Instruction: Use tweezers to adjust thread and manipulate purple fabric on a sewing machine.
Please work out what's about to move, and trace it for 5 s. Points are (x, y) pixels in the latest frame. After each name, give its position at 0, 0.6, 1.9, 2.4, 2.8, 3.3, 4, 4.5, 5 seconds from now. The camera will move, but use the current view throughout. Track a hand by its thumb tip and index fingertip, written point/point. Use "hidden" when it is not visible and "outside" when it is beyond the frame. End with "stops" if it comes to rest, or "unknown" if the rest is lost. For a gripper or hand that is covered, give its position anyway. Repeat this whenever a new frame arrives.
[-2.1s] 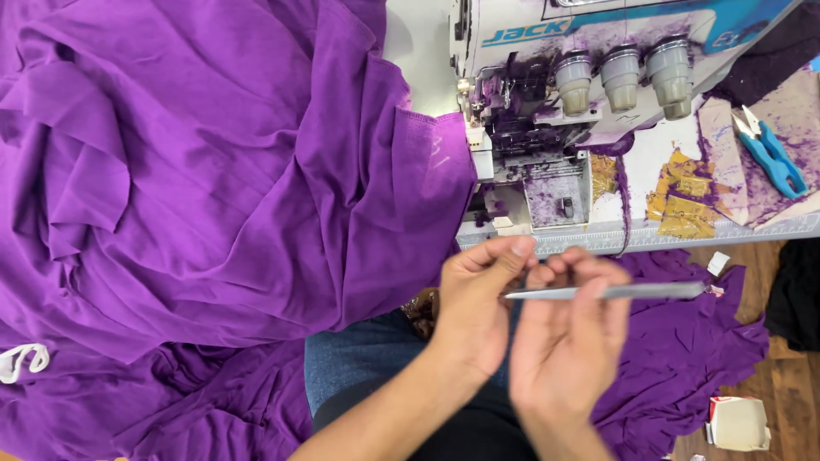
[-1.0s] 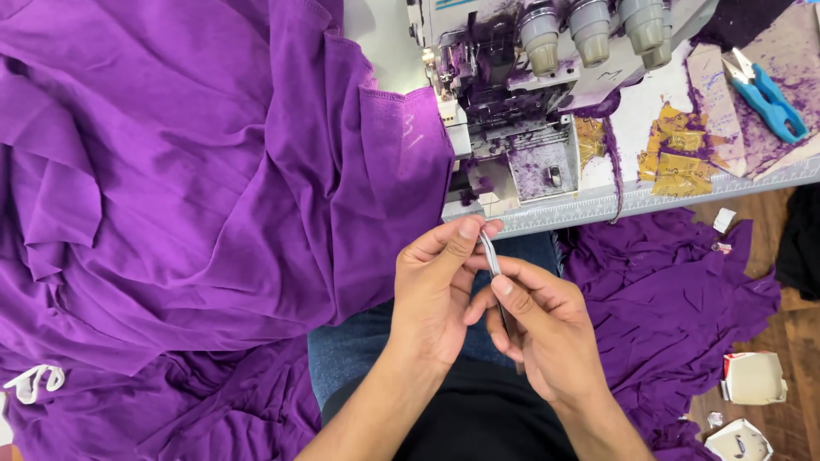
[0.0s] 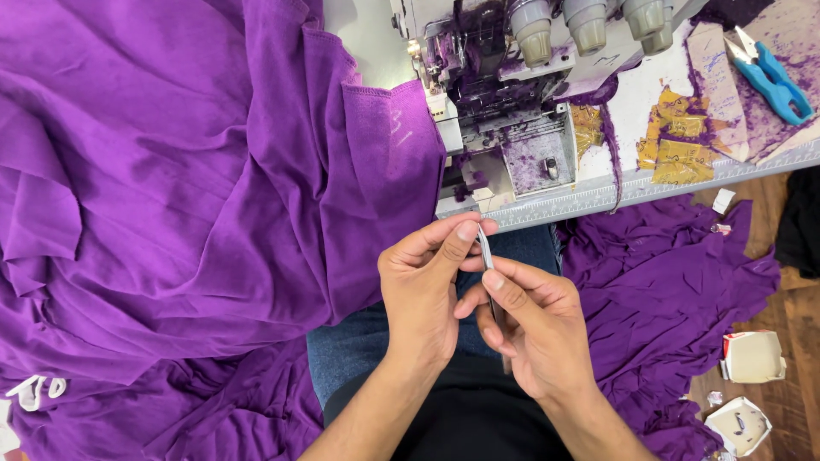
metal tweezers: (496, 297) (505, 281) (471, 172) (467, 173) stops
purple fabric piece with chalk mark: (314, 186) (314, 186) (310, 181) (308, 179) (303, 174) stops
left hand: (467, 228)/(474, 214) (371, 225)/(382, 214) (321, 219)/(316, 207) (320, 219)/(314, 209) stops
right hand: (499, 275)/(472, 264) (507, 254)/(483, 244) (472, 142)/(457, 128) (467, 142)/(452, 126) (467, 140)/(450, 128) (466, 139)/(449, 125) stops

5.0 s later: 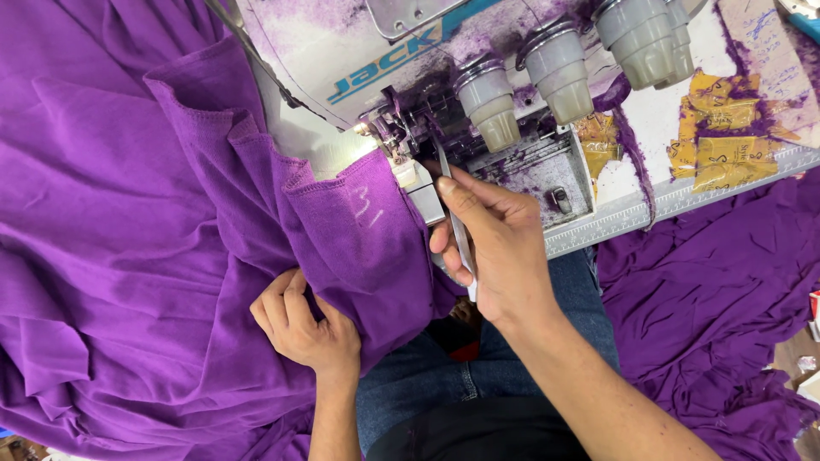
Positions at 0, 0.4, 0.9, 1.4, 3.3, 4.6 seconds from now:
metal tweezers: (457, 220) (455, 219) (454, 218) (454, 219) hidden (560, 312)
purple fabric piece with chalk mark: (288, 241) (286, 241) (286, 240) (286, 242) (303, 223) (303, 223)
left hand: (318, 278)/(310, 269) (316, 278)/(307, 269) (315, 278)/(308, 269) (314, 278)/(307, 268) (512, 368)/(510, 359) (466, 301)/(469, 271)
right hand: (448, 187)/(430, 169) (447, 186)/(429, 169) (448, 186)/(430, 169) (447, 189)/(424, 177) outside (492, 295)/(490, 276)

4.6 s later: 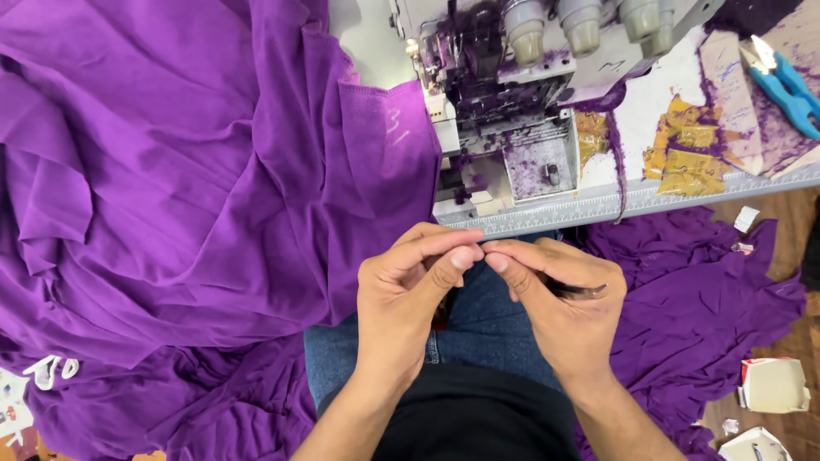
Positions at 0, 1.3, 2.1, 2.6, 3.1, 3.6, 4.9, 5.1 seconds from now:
metal tweezers: (553, 282) (552, 341) (593, 274) (641, 269) (529, 181) (515, 172) stops
purple fabric piece with chalk mark: (314, 179) (314, 179) (314, 179) (314, 179) (307, 174) (304, 176) (293, 188) (291, 188)
left hand: (470, 258)/(476, 232) (474, 224)/(486, 220) (474, 228)/(482, 231) (416, 197)/(427, 190) (323, 198)/(321, 200) (326, 200)/(322, 203) (324, 198)/(319, 209) (324, 197)/(318, 209)
right hand: (492, 260)/(493, 243) (493, 321)/(495, 292) (540, 267)/(551, 246) (597, 252)/(605, 247) (503, 148)/(514, 151) (487, 141)/(499, 140) stops

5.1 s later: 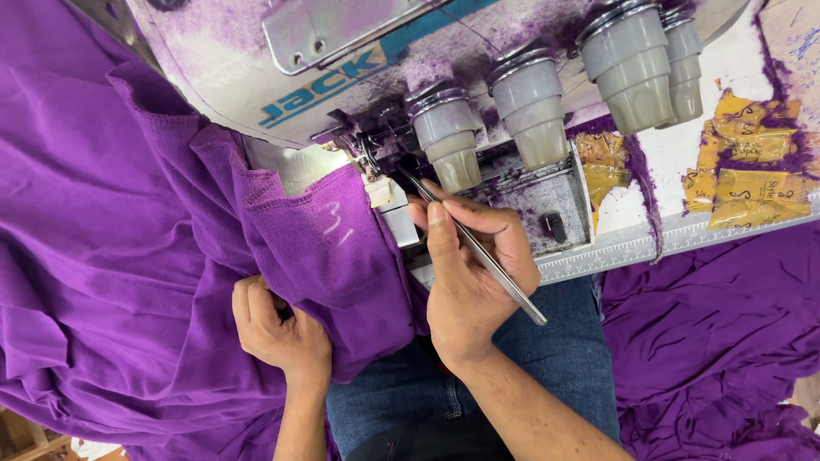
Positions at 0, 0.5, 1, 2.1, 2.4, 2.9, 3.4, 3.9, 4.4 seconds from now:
metal tweezers: (477, 247) (474, 249) (462, 249) (467, 237) (469, 271) (424, 274) outside outside outside
purple fabric piece with chalk mark: (256, 256) (253, 256) (251, 255) (253, 258) (282, 276) stops
sewing machine front cover: (548, 211) (548, 211) (548, 211) (548, 211) (548, 211) (548, 211) (548, 211) (503, 271) (406, 303)
left hand: (286, 269)/(282, 281) (285, 271)/(281, 280) (283, 270)/(279, 281) (280, 280)/(271, 279) (239, 293)/(219, 296) (301, 189)/(279, 185) (150, 176)/(126, 180) outside outside
right hand: (437, 213)/(448, 208) (437, 211)/(451, 206) (427, 208)/(438, 202) (430, 176)/(443, 184) (438, 177)/(453, 177) (413, 178)/(425, 175) (616, 421)/(574, 398) (505, 374)/(491, 349) (568, 341)/(575, 318)

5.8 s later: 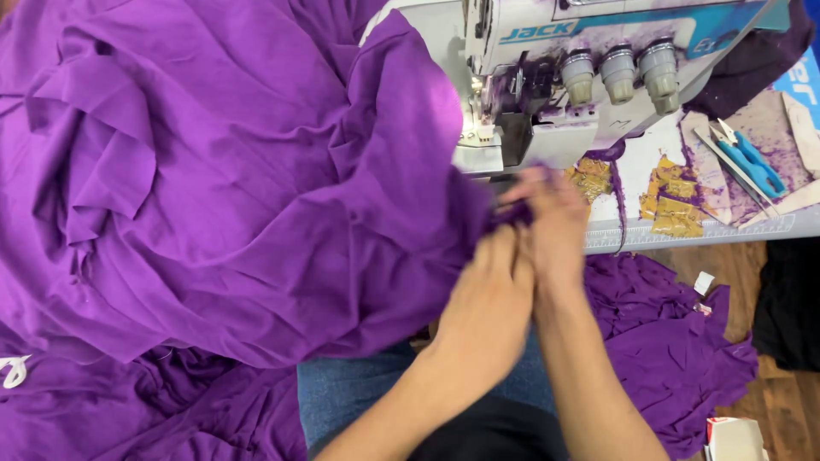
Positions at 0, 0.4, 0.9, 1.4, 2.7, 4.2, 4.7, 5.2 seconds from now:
purple fabric piece with chalk mark: (365, 218) (382, 194) (272, 290) (229, 236) (360, 212) (513, 190) (402, 226) (443, 430)
left hand: (514, 295)/(518, 235) (519, 250)/(528, 197) (308, 352)/(329, 338) unknown
right hand: (509, 182)/(505, 176) (575, 226)/(562, 214) (427, 409)/(416, 403) (382, 361)/(388, 338) (476, 243)/(469, 231) (664, 214)/(643, 219) unknown

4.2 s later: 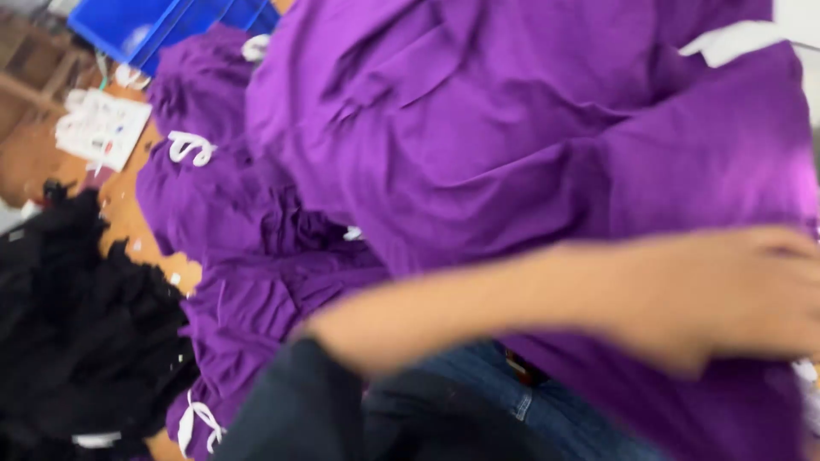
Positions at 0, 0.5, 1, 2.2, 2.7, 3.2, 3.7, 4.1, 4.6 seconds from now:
purple fabric piece with chalk mark: (653, 218) (518, 212) (486, 427) (395, 431) (442, 403) (430, 428) (504, 442) (506, 444) (520, 439)
left hand: (746, 340)/outside (172, 324)/(189, 322) outside (376, 439)/(369, 421) (368, 460)/(367, 452) unknown

